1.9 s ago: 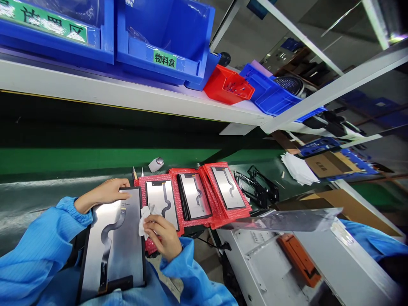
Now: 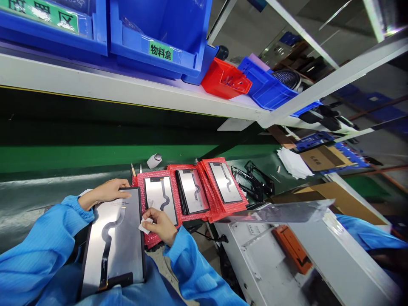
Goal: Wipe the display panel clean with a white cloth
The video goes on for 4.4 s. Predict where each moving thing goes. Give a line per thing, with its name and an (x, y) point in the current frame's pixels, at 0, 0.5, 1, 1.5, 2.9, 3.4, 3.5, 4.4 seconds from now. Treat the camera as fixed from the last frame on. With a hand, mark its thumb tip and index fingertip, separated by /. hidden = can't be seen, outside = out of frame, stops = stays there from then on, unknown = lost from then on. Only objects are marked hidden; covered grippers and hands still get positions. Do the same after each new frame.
right hand: (141, 222)/(144, 220) (144, 224)/(143, 220) (146, 221)/(147, 218) (143, 219)/(143, 220) (146, 221)/(145, 221) (146, 220)/(146, 221) (146, 221)/(146, 221) (153, 222)/(152, 223)

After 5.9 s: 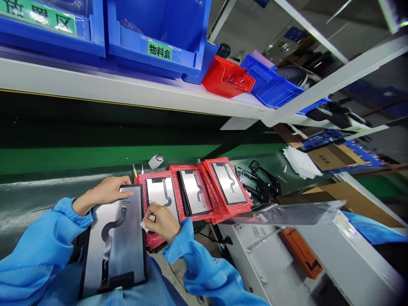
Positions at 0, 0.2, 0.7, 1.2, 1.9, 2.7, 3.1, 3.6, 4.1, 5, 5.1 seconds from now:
white cloth: (147, 224) (150, 219) (150, 217) (149, 216) (145, 222) (149, 215) (145, 241) (139, 235) (139, 231) (142, 238) (142, 238)
left hand: (132, 192)/(130, 189) (132, 193)/(131, 188) (132, 193)/(130, 190) (130, 194)/(127, 191) (127, 191)/(124, 188) (121, 188)/(117, 187) (121, 189)/(119, 187) stops
right hand: (147, 221)/(146, 221) (146, 209)/(145, 209) (144, 205)/(145, 206) (142, 204)/(143, 205) (140, 214)/(142, 215) (148, 206)/(150, 207) (144, 235)/(146, 238) (140, 229)/(141, 233) (138, 226)/(140, 229) (140, 231)/(141, 233) (140, 232)/(141, 233)

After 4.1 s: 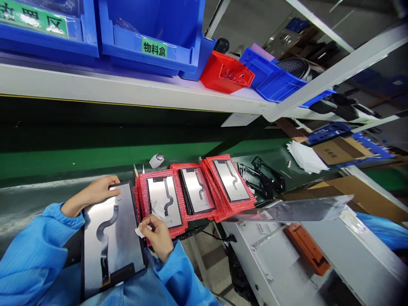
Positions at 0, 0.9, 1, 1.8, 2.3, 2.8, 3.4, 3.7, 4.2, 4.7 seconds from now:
white cloth: (141, 231) (143, 237) (144, 238) (143, 238) (146, 231) (144, 236) (144, 237) (151, 216) stops
right hand: (140, 226)/(142, 229) (141, 231)/(142, 233) (141, 232)/(142, 233) (141, 231)/(142, 233) (146, 226)/(147, 229) (145, 233)/(143, 234) (145, 230)/(144, 233) (152, 228)/(146, 223) (148, 236)/(138, 228) (147, 233)/(140, 227)

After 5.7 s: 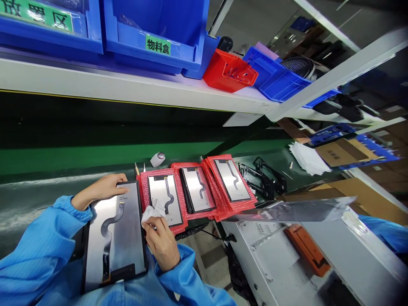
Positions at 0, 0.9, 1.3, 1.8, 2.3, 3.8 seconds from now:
right hand: (149, 228)/(140, 222) (148, 227)/(139, 223) (156, 225)/(149, 223) (147, 228)/(138, 224) stops

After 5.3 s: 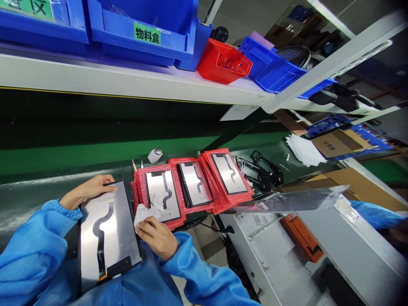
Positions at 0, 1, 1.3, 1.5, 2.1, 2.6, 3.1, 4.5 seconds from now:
white cloth: (145, 215) (141, 224) (138, 211) (142, 232) (140, 219) (137, 212) (141, 216) (149, 230)
right hand: (141, 235)/(135, 232) (143, 241)/(137, 239) (141, 227)/(136, 225) (144, 244)/(138, 241) (141, 233)/(137, 232) (140, 230)/(136, 227) (141, 235)/(137, 231) (157, 223)/(155, 225)

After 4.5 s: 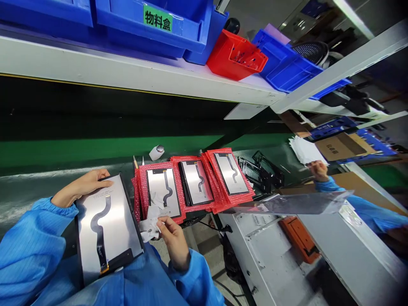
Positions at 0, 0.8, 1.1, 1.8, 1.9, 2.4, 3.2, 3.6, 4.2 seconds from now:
white cloth: (150, 228) (152, 219) (151, 224) (141, 234) (139, 225) (143, 237) (141, 242) (139, 224) (142, 240)
right hand: (158, 221)/(156, 223) (164, 221)/(162, 220) (162, 224)/(160, 222) (138, 230)/(141, 231) (138, 223)/(140, 225) (144, 237)/(143, 241) (140, 238)/(142, 238) (137, 225)/(140, 227) (139, 234)/(141, 235)

